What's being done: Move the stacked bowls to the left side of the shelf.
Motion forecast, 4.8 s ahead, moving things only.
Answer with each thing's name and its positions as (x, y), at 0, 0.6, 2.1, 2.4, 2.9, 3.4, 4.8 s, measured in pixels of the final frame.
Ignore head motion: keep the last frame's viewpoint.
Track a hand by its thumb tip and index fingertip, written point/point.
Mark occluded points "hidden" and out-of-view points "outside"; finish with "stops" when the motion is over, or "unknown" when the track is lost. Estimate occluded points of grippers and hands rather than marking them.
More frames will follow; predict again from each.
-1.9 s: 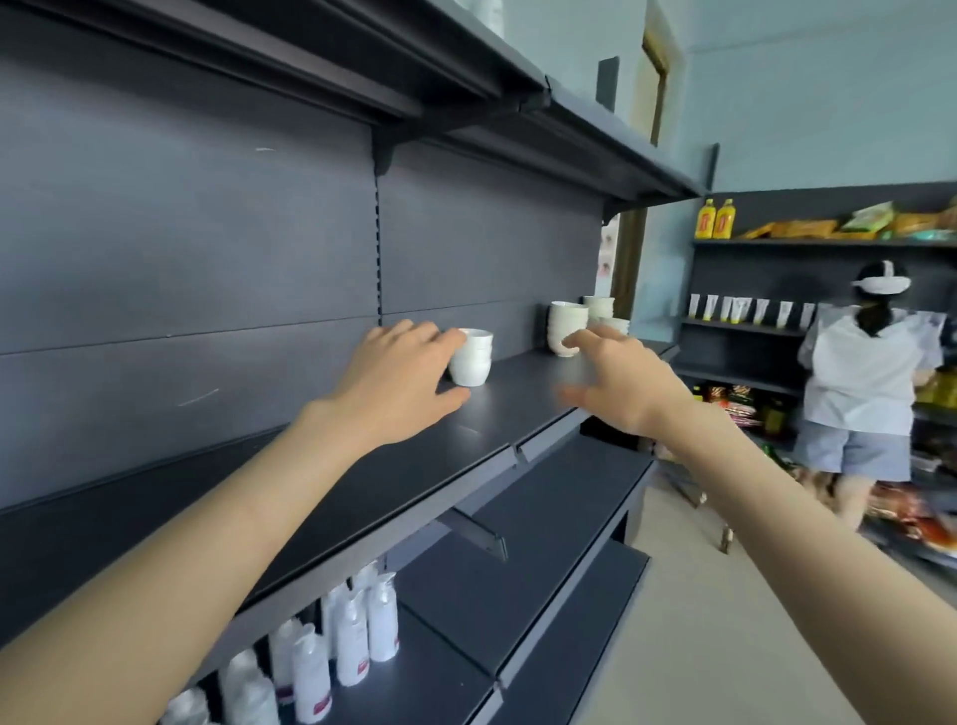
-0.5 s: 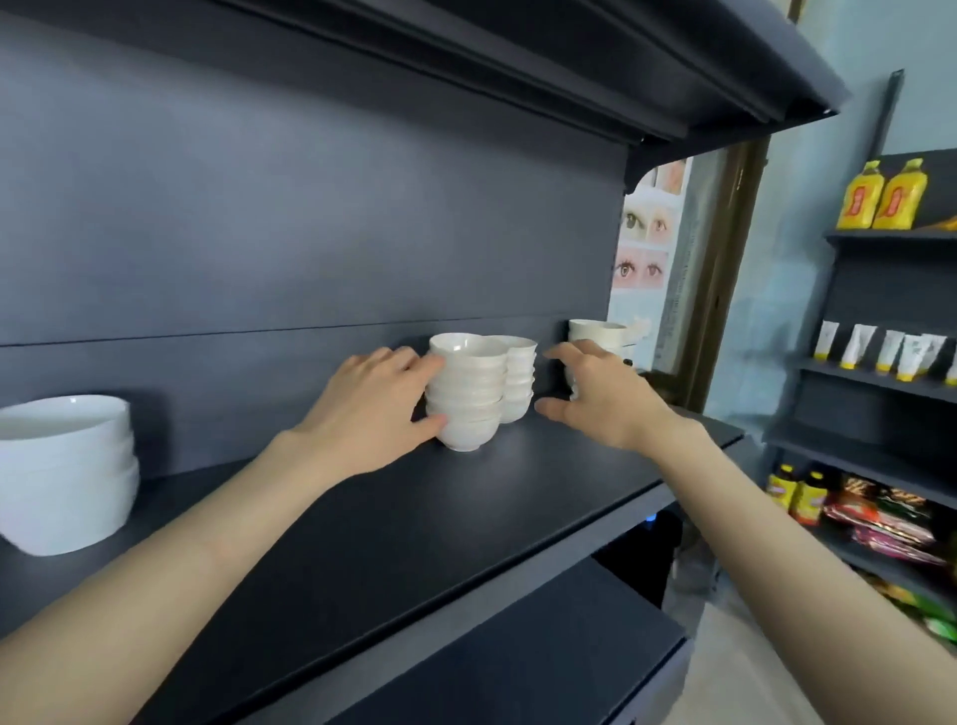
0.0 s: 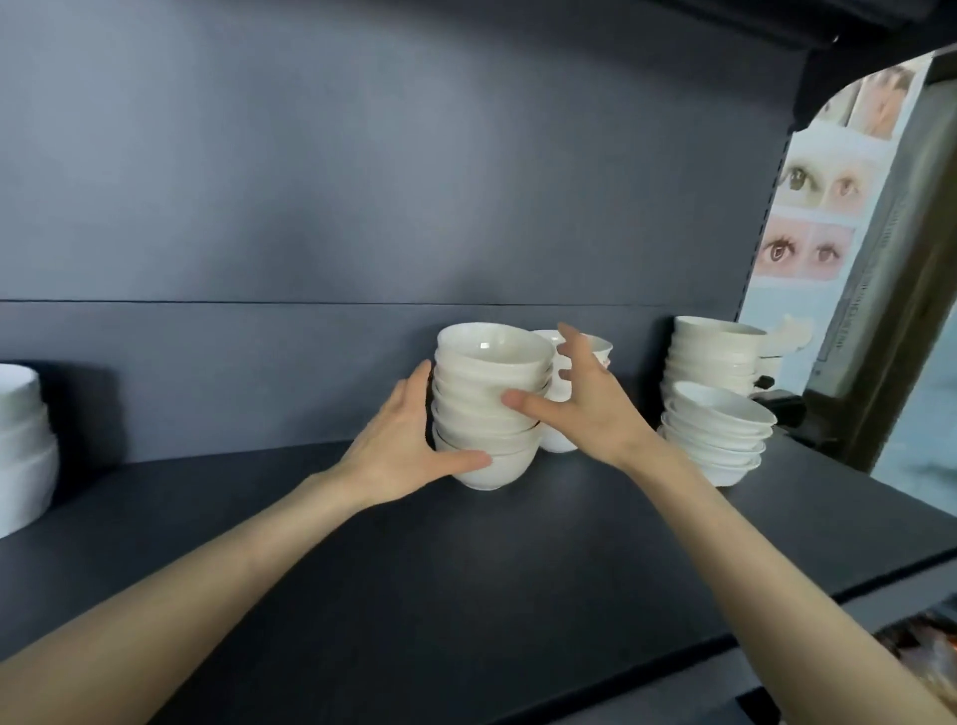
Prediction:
stack of six cream rounded bowls: (490, 404) (491, 402) (484, 394) (447, 363) (42, 578) hidden hidden
left hand: (494, 459)/(452, 355) (511, 468)/(470, 395) (502, 465)/(489, 390) (485, 444)/(444, 361) outside/(67, 589) unknown
right hand: (504, 392)/(559, 319) (513, 391)/(529, 327) (507, 365)/(506, 330) (496, 320)/(475, 279) (62, 553)/(75, 354) unknown

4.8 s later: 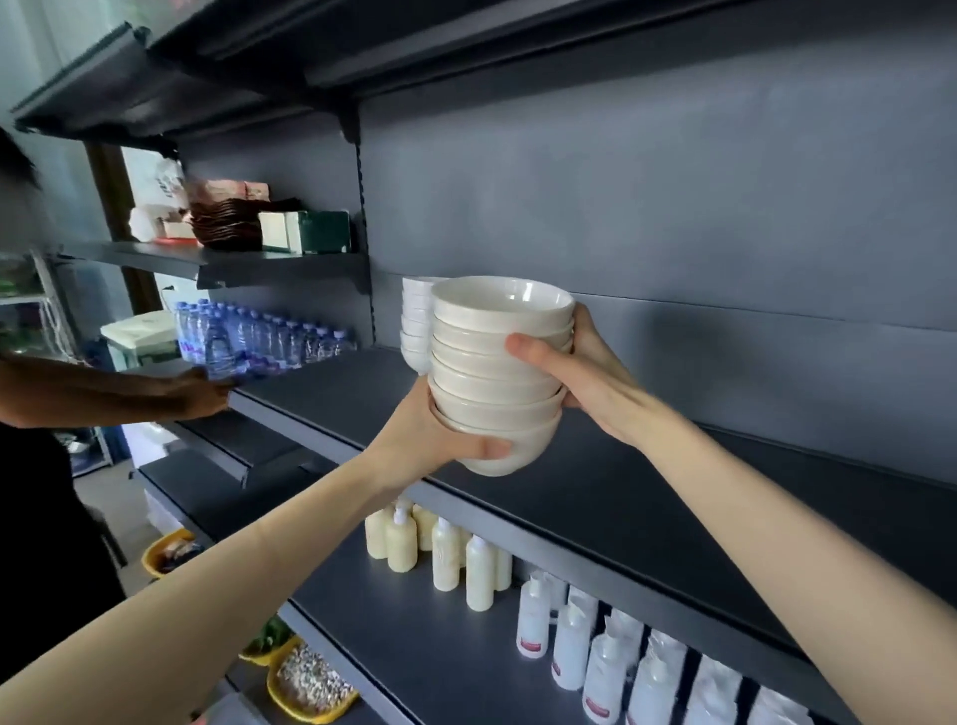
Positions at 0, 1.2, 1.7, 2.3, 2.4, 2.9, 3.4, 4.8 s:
stack of six cream rounded bowls: (499, 374) (528, 366) (533, 362) (536, 358) (536, 358) (536, 357) stops
left hand: (514, 451)/(502, 371) (458, 382)/(470, 342) (463, 380)/(473, 333) (467, 369)/(480, 335) (468, 368)/(479, 335) (468, 367)/(479, 334) (469, 368)/(479, 335) (447, 347)/(445, 346)
right hand: (507, 337)/(533, 298) (457, 318)/(503, 305) (461, 321)/(507, 304) (466, 314)/(510, 299) (465, 313)/(512, 300) (465, 311)/(511, 298) (465, 312)/(512, 299) (486, 318)/(524, 306)

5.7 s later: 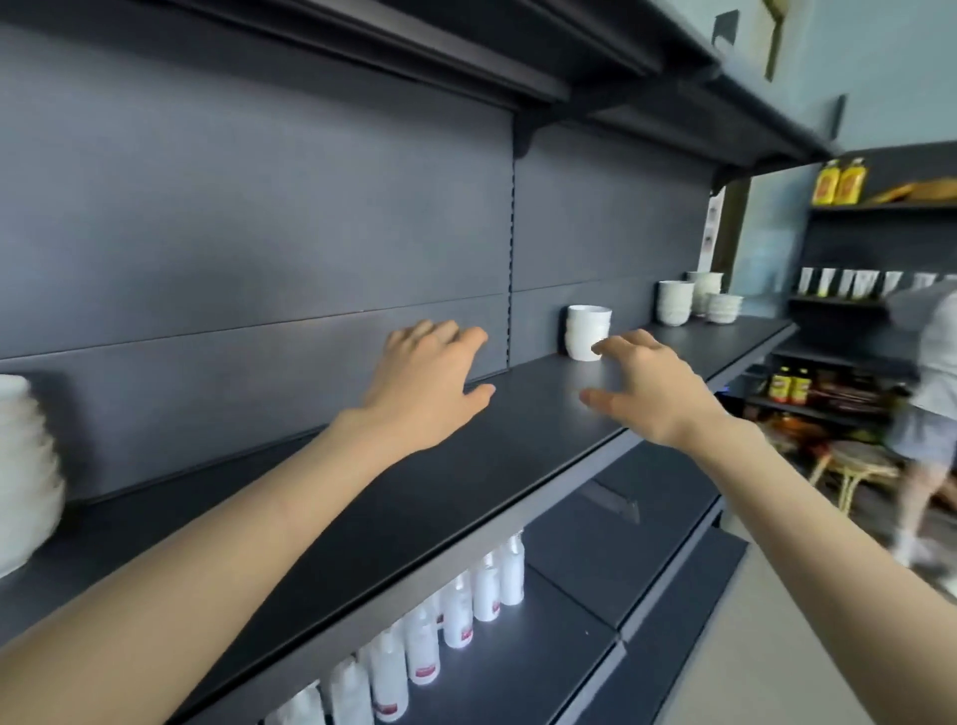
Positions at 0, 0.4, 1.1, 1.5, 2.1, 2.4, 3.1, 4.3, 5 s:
left hand: (498, 372)/(482, 326) (712, 351)/(690, 321) (757, 299)/(747, 284) (772, 297)/(763, 284) (754, 284)/(744, 275) (746, 276)/(736, 265) (749, 282)/(736, 273) (728, 298)/(698, 300) (727, 303)/(707, 291)
right hand: (579, 387)/(592, 343) (796, 366)/(805, 335) (795, 305)/(800, 286) (800, 297)/(802, 280) (765, 285)/(762, 272) (749, 277)/(745, 265) (726, 277)/(713, 267) (718, 281)/(699, 279) (725, 280)/(701, 279)

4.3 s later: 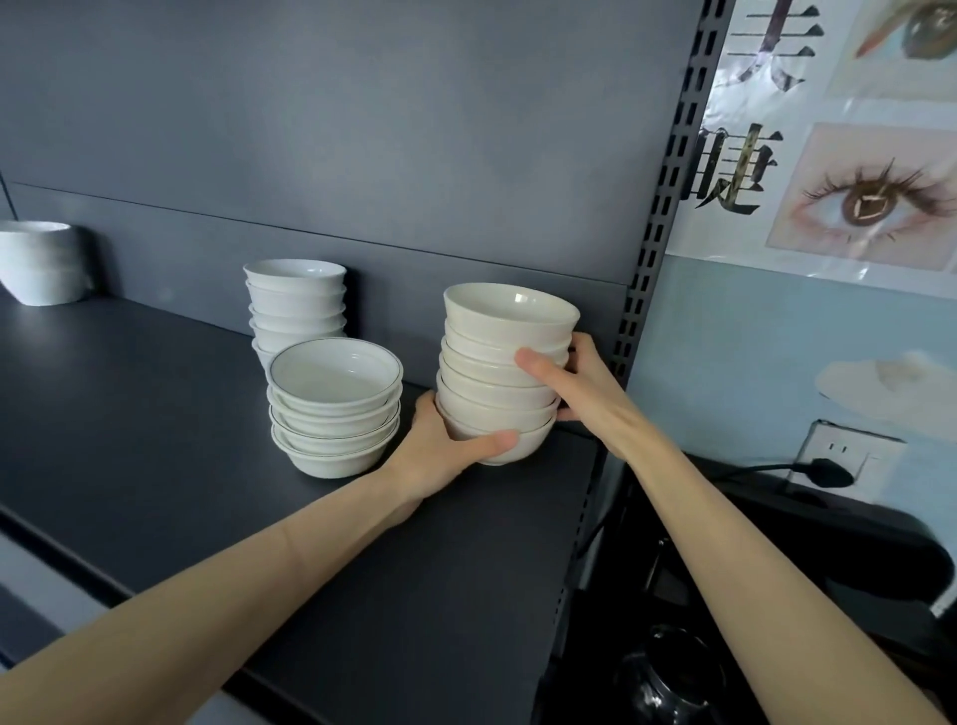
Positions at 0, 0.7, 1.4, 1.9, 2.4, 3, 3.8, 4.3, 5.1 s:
stack of six cream deep bowls: (504, 374) (508, 376) (550, 368) outside hidden outside outside outside outside
left hand: (521, 441)/(454, 383) (526, 464)/(493, 375) (573, 503)/(535, 373) outside unknown
right hand: (518, 351)/(545, 331) (515, 355)/(533, 329) (580, 319)/(580, 277) unknown

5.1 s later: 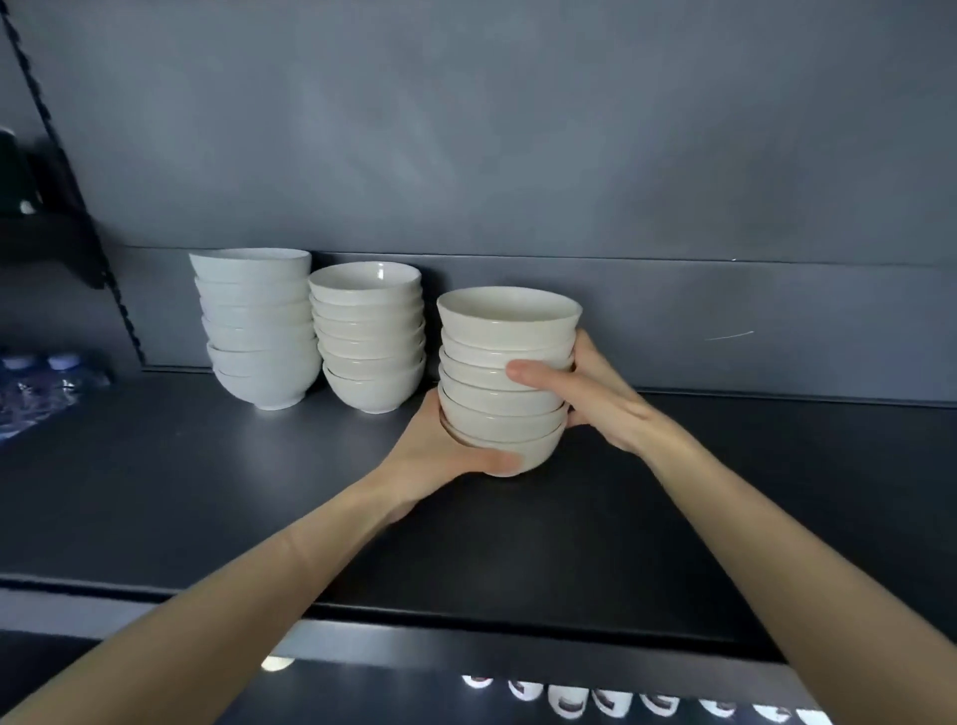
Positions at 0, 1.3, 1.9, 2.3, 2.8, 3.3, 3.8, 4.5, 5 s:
stack of six cream deep bowls: (505, 380) (491, 340) (488, 336) stops
left hand: (518, 465)/(516, 381) (492, 403)/(465, 360) (492, 397)/(462, 356) (490, 397)/(463, 354) (491, 400)/(461, 358) (504, 393)/(495, 380) (882, 339)/(872, 272) outside outside
right hand: (503, 368)/(535, 324) (488, 327)/(517, 300) (485, 326)/(513, 298) (484, 326)/(517, 299) (482, 323)/(515, 299) (588, 360)/(603, 342) outside unknown

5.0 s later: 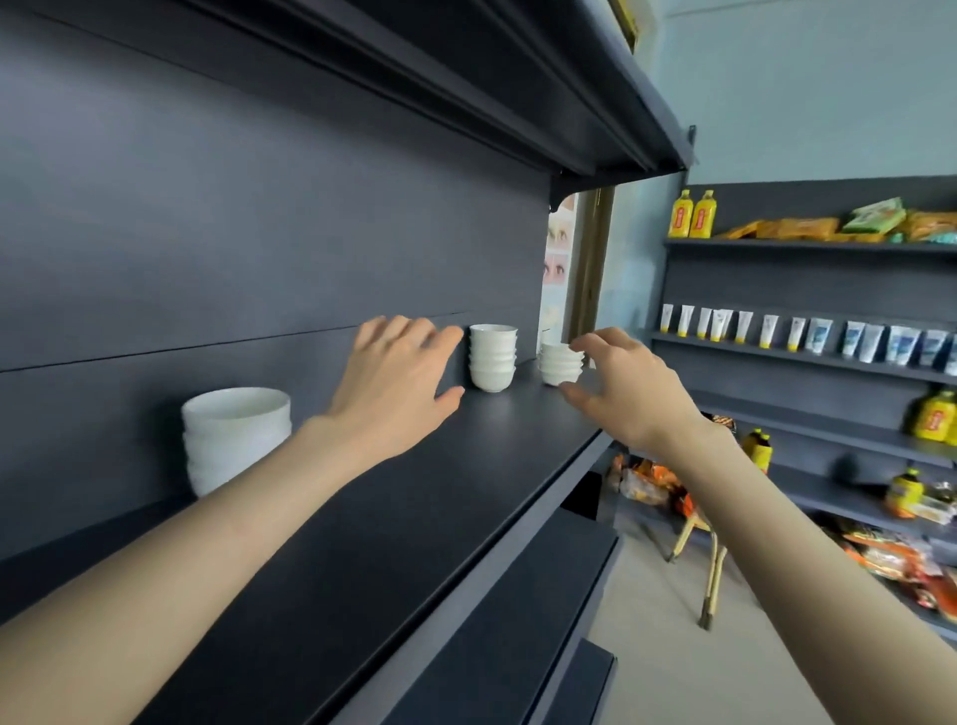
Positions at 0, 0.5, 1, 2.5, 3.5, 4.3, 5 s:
stack of five white flared bowls: (492, 357) (492, 357) (492, 357) (508, 342) (523, 528) hidden hidden
left hand: (465, 378)/(453, 328) (543, 361)/(533, 332) (511, 360)/(496, 335) (524, 370)/(511, 341) (574, 575)/(525, 528) unknown
right hand: (562, 378)/(573, 346) (592, 353)/(592, 329) (534, 343)/(532, 324) (517, 336)/(506, 316) (610, 502)/(476, 438) unknown

